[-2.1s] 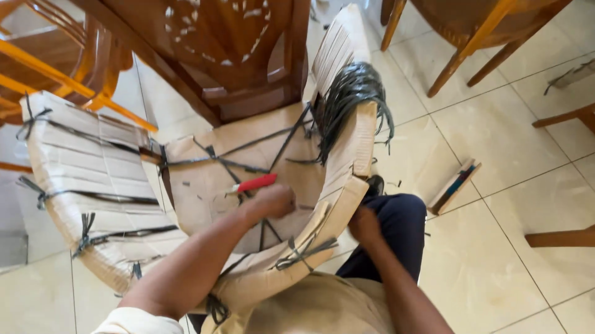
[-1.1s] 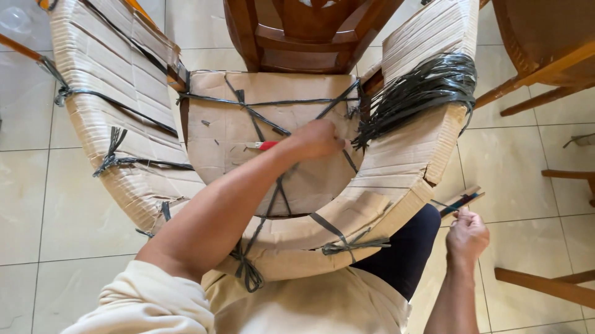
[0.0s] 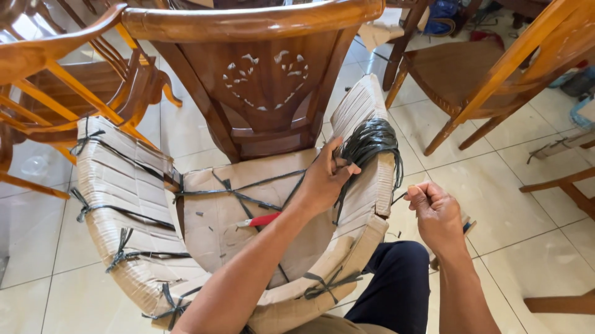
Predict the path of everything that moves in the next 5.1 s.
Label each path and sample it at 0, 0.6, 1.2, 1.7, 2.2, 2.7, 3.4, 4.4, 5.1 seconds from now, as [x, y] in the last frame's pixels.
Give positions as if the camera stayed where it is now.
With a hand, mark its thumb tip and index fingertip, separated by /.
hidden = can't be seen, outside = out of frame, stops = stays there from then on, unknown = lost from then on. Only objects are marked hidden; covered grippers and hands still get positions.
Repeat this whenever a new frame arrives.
black plastic twine piece: [396, 199] [390, 188] [388, 192] [384, 190] [381, 184] [376, 193] [386, 191] [382, 202] [401, 196]
left hand: [351, 169]/[340, 140] [390, 187]/[415, 131] [387, 199]/[390, 193] [388, 192]/[389, 194] [386, 190]/[382, 201] [374, 185]/[373, 197] [391, 197]/[369, 195] [371, 195]/[375, 201] [404, 205]/[401, 201]
right hand: [411, 187]/[408, 197] [379, 192]/[373, 185] [398, 175]/[393, 187] [395, 178]/[397, 180] [388, 186]/[387, 175] [381, 201]/[380, 181] [388, 191]/[382, 193] [415, 211]/[414, 220] [410, 193]/[408, 196]

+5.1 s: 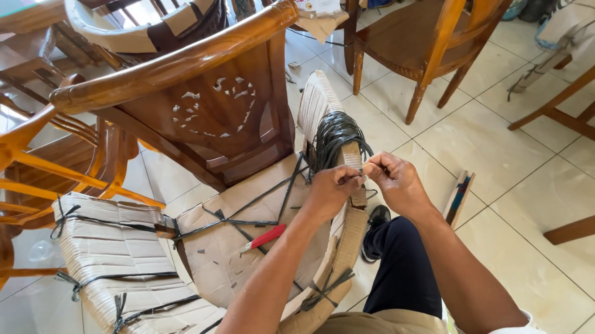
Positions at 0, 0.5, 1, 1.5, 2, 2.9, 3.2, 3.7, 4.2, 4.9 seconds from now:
black plastic twine piece: [359, 173] [355, 167] [352, 169] [349, 177] [352, 178] [352, 177] [353, 176] [360, 185] [361, 188] [342, 196]
left hand: [363, 181]/[362, 177] [358, 175]/[357, 178] [350, 182]/[340, 160] [348, 181]/[341, 162] [350, 181]/[340, 163] [350, 187]/[352, 177] [354, 194]/[352, 182] [348, 195]/[347, 184] [343, 196]/[341, 188] [313, 187]/[311, 179]
right hand: [365, 167]/[365, 171] [364, 174]/[358, 170] [357, 169]/[359, 171] [359, 181]/[354, 171] [360, 171]/[361, 170] [360, 178]/[359, 180] [360, 177]/[358, 179] [369, 185]/[372, 186] [374, 185]/[377, 190] [367, 154]/[370, 143]

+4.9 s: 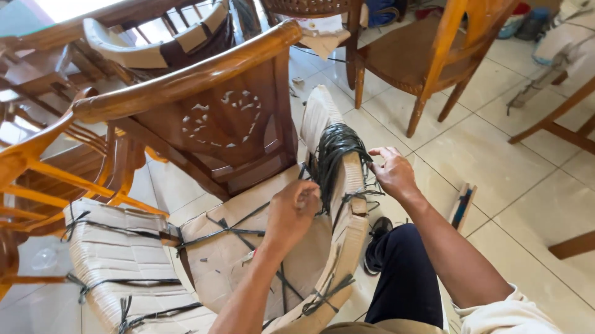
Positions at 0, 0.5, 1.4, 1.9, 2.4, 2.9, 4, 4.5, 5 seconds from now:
black plastic twine piece: [368, 161] [365, 142] [267, 181] [250, 186] [251, 179] [262, 181] [270, 175] [272, 240] [260, 269]
left hand: [315, 195]/[313, 187] [300, 190]/[306, 193] [250, 171]/[258, 168] [227, 174]/[242, 165] [242, 176]/[248, 190] [250, 185]/[251, 197] [256, 185]/[255, 185] [259, 221]/[263, 220] [316, 266]/[309, 269]
right hand: [367, 164]/[370, 154] [377, 143]/[377, 150] [280, 160]/[282, 162] [265, 182]/[265, 182] [255, 177]/[251, 162] [274, 158]/[270, 150] [283, 161]/[283, 170] [386, 210]/[373, 218] [331, 279]/[326, 264]

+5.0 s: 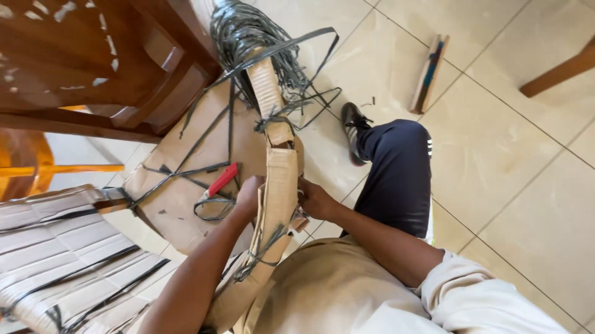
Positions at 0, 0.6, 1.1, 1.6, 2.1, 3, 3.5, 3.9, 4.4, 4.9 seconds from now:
black plastic twine piece: [214, 209] [320, 189] [223, 199] [259, 198] [254, 190] [263, 185] [258, 184] [266, 180] [270, 190] [268, 188]
left hand: [276, 185]/[271, 188] [233, 182]/[223, 188] [162, 179]/[205, 184] [247, 200]/[258, 179] [274, 201]/[269, 205] [231, 163]/[261, 168] [231, 159]/[253, 174] [247, 168]/[249, 184] [248, 171]/[241, 189] [235, 174]/[263, 180]
right hand: [295, 194]/[287, 180] [366, 190]/[366, 202] [316, 195]/[319, 204] [299, 204]/[309, 208] [230, 209]/[246, 191] [276, 183]/[277, 173] [277, 185]/[270, 176] [281, 175]/[291, 186] [283, 172]/[291, 165] [297, 166]/[301, 189]

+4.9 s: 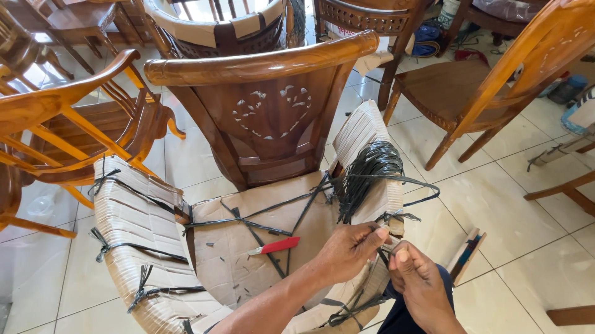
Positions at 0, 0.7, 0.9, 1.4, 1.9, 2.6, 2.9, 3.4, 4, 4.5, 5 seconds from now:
black plastic twine piece: [382, 253] [370, 255] [362, 256] [374, 255] [356, 251] [368, 261] [365, 263] [378, 272] [377, 273] [388, 272] [393, 273]
left hand: [385, 230]/[386, 245] [374, 228]/[377, 249] [374, 227]/[375, 236] [391, 267]/[374, 253] [354, 232]/[338, 238] [354, 207]/[350, 234] [374, 229]/[355, 245] [381, 273]/[371, 258] [378, 282]/[363, 282] [379, 256]/[393, 271] [393, 285]/[390, 280]
right hand: [403, 250]/[395, 269] [374, 262]/[381, 241] [370, 265]/[369, 255] [384, 258]/[376, 252] [374, 261]/[376, 257] [389, 279]/[392, 282] [386, 278]/[384, 286] [392, 275]/[385, 281] [399, 272]/[393, 281] [403, 275]/[397, 283] [396, 276]/[398, 279]

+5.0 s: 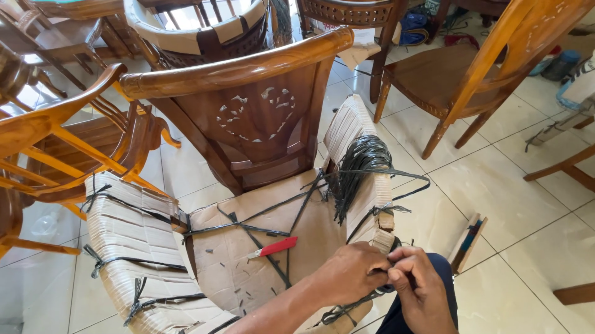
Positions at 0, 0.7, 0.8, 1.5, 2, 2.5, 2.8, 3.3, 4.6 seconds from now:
left hand: [388, 279]/[386, 274] [386, 260]/[377, 265] [384, 257]/[375, 265] [377, 264]/[372, 257] [374, 265]/[370, 261] [381, 269]/[382, 254] [376, 266]/[375, 252] [374, 260]/[375, 252] [363, 262]/[366, 250]
right hand: [392, 271]/[394, 273] [394, 270]/[396, 264] [397, 269]/[402, 269] [398, 280]/[395, 292] [389, 284]/[393, 297] [387, 280]/[388, 291] [387, 279]/[384, 285] [404, 251]/[392, 245] [398, 273]/[401, 268]

